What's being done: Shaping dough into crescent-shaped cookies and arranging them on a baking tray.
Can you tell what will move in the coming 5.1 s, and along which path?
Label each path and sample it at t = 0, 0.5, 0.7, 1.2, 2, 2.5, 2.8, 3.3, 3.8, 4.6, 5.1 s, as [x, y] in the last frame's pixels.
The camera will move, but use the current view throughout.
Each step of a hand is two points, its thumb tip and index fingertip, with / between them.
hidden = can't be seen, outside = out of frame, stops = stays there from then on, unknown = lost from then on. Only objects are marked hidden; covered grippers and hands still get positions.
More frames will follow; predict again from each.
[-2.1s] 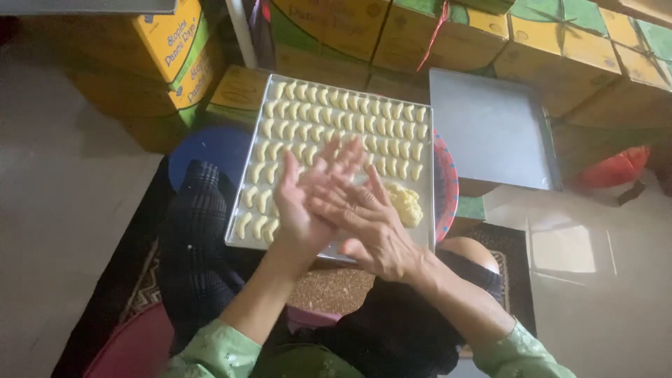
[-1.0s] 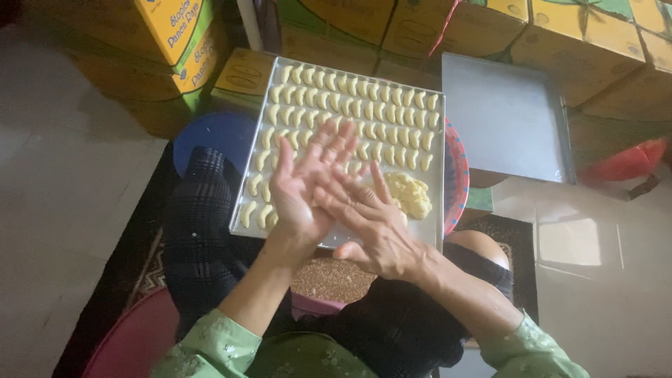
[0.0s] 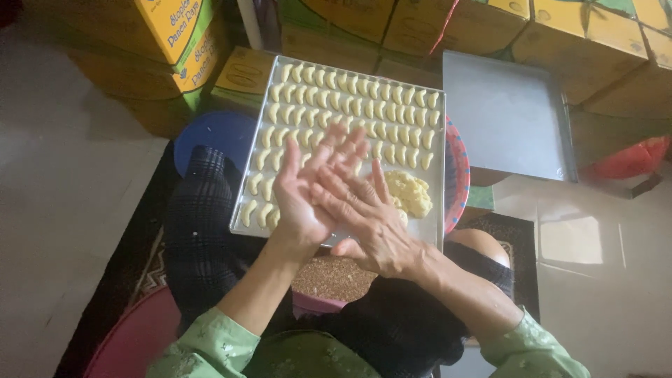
small crescent dough piece: hidden hidden hidden [329, 205] [333, 186] [334, 188] [317, 225] stops
left hand: [282, 137]/[342, 122] [267, 131]/[322, 111] [291, 142]/[349, 129] [293, 139]/[346, 126] [337, 177]/[341, 180] [274, 158]/[289, 149] [265, 172]/[282, 161] [262, 175]/[280, 165] [278, 181]/[292, 174] [291, 186]/[303, 179] [292, 185]/[304, 178]
right hand: [331, 260]/[307, 187] [340, 268]/[307, 201] [336, 261]/[308, 192] [336, 212]/[330, 185] [341, 187]/[336, 175] [340, 192]/[341, 187] [318, 229]/[323, 228] [316, 227]/[320, 225] [370, 188]/[376, 189] [355, 204]/[358, 208] [356, 200]/[353, 198]

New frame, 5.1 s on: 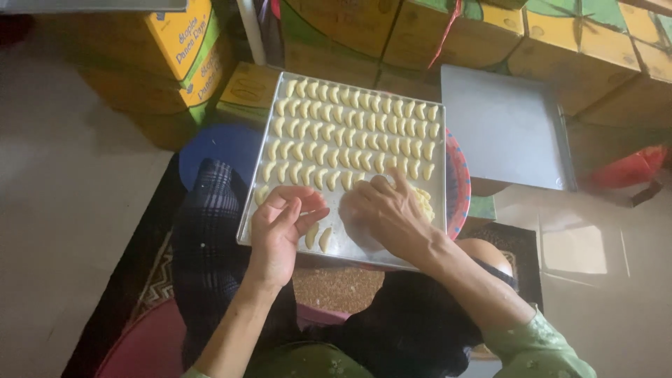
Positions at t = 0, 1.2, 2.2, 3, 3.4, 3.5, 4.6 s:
small crescent dough piece: hidden hidden [370, 208] [390, 196] hidden hidden [385, 191]
left hand: [298, 195]/[309, 189] [307, 199]/[315, 193] [353, 219]/[365, 202] [382, 234]/[392, 197] [387, 208]/[389, 189] [387, 209]/[388, 191] [376, 196]/[380, 183]
right hand: [359, 210]/[357, 208] [365, 206]/[365, 212] [380, 204]/[376, 208] [400, 198]/[395, 191] [391, 205]/[387, 197] [390, 209]/[386, 200] [380, 209]/[381, 180]

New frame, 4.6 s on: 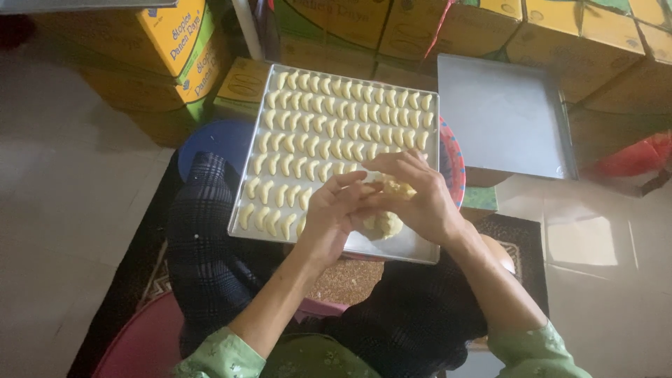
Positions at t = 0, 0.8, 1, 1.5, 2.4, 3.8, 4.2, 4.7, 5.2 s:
small crescent dough piece: [372, 181] [370, 188] [370, 190] [368, 195] [355, 192] hidden hidden hidden [366, 188]
left hand: [363, 186]/[368, 173] [370, 194]/[380, 174] [363, 195]/[372, 183] [364, 191]/[374, 194] [357, 185]/[364, 180] [361, 189]/[376, 182] [368, 186]/[378, 190] [371, 186]/[378, 179] [358, 187]/[367, 178]
right hand: [367, 199]/[366, 169] [368, 197]/[366, 180] [363, 213]/[358, 173] [365, 207]/[359, 181] [382, 184]/[378, 180] [367, 194]/[360, 187] [369, 193]/[365, 184] [368, 185]/[368, 183] [384, 188]/[383, 179]

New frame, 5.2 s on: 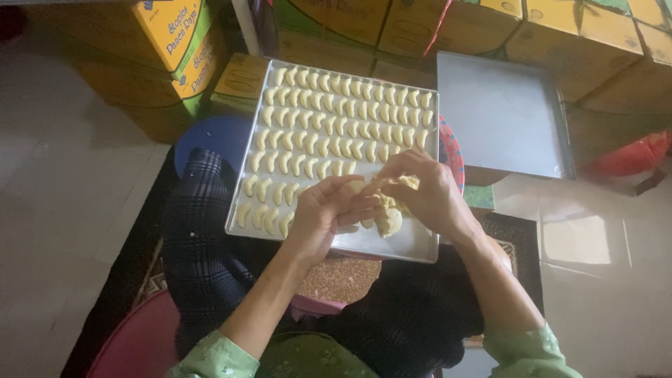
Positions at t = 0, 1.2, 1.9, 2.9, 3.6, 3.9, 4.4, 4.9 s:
small crescent dough piece: [365, 188] hidden hidden hidden [329, 193] [336, 188] [349, 179] [338, 182]
left hand: [357, 187]/[366, 178] [286, 139]/[346, 120] [284, 133]/[347, 119] [265, 132]/[322, 116] [287, 138]/[342, 124] [338, 152]/[367, 148] [343, 165]/[351, 175] [254, 153]/[282, 144]
right hand: [383, 188]/[383, 179] [332, 221]/[319, 178] [340, 234]/[317, 181] [338, 264]/[301, 195] [339, 206]/[331, 175] [353, 179]/[348, 167] [354, 179]/[352, 167] [340, 184]/[339, 172]

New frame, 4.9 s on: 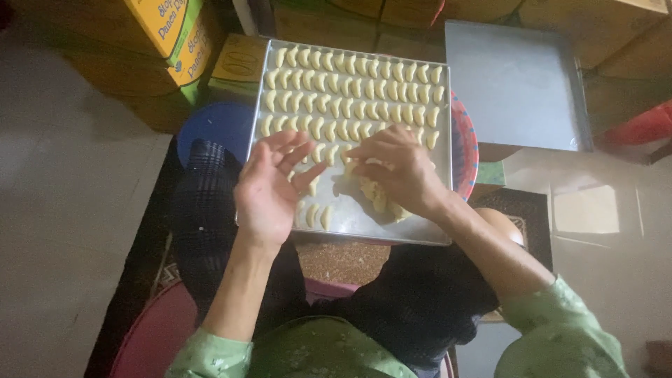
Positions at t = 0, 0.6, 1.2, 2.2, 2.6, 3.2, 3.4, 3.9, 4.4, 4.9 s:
small crescent dough piece: [350, 167] [323, 187] [327, 186] [327, 186] [327, 186] [327, 186] [327, 186] [327, 186] hidden hidden
left hand: [262, 143]/[290, 131] [241, 166]/[268, 153] [256, 173]/[276, 161] [313, 181]/[320, 171] [321, 183]/[326, 173] [391, 201]/[398, 162] [405, 197]/[397, 159] [406, 185]/[409, 158] [384, 167]/[391, 156] [397, 169]/[396, 166]
right hand: [352, 170]/[351, 156] [321, 187]/[325, 193] [339, 189]/[343, 192] [371, 198]/[374, 199] [367, 197]/[372, 196] [408, 172]/[402, 164] [411, 172]/[403, 167] [414, 162]/[409, 159] [399, 183]/[399, 157] [397, 172]/[395, 165]

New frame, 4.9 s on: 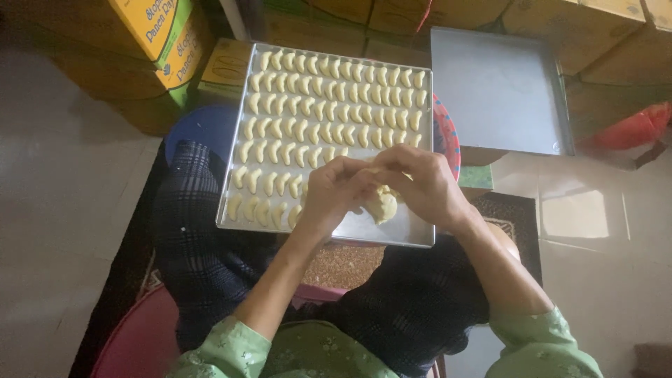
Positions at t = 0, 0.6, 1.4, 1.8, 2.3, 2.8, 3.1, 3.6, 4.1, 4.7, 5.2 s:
left hand: [374, 171]/[375, 168] [357, 166]/[361, 157] [365, 176]/[371, 160] [359, 173]/[364, 167] [351, 171]/[353, 165] [355, 171]/[369, 172] [351, 169]/[371, 172] [330, 156]/[363, 162] [264, 118]/[317, 92] [239, 106]/[303, 78] [245, 108]/[316, 83]
right hand: [376, 174]/[373, 167] [383, 168]/[379, 163] [364, 173]/[366, 167] [366, 175]/[365, 171] [376, 180]/[378, 173] [358, 182]/[357, 168] [355, 180]/[353, 169] [344, 176]/[339, 169] [316, 221]/[297, 166] [327, 234]/[288, 171] [316, 222]/[293, 148]

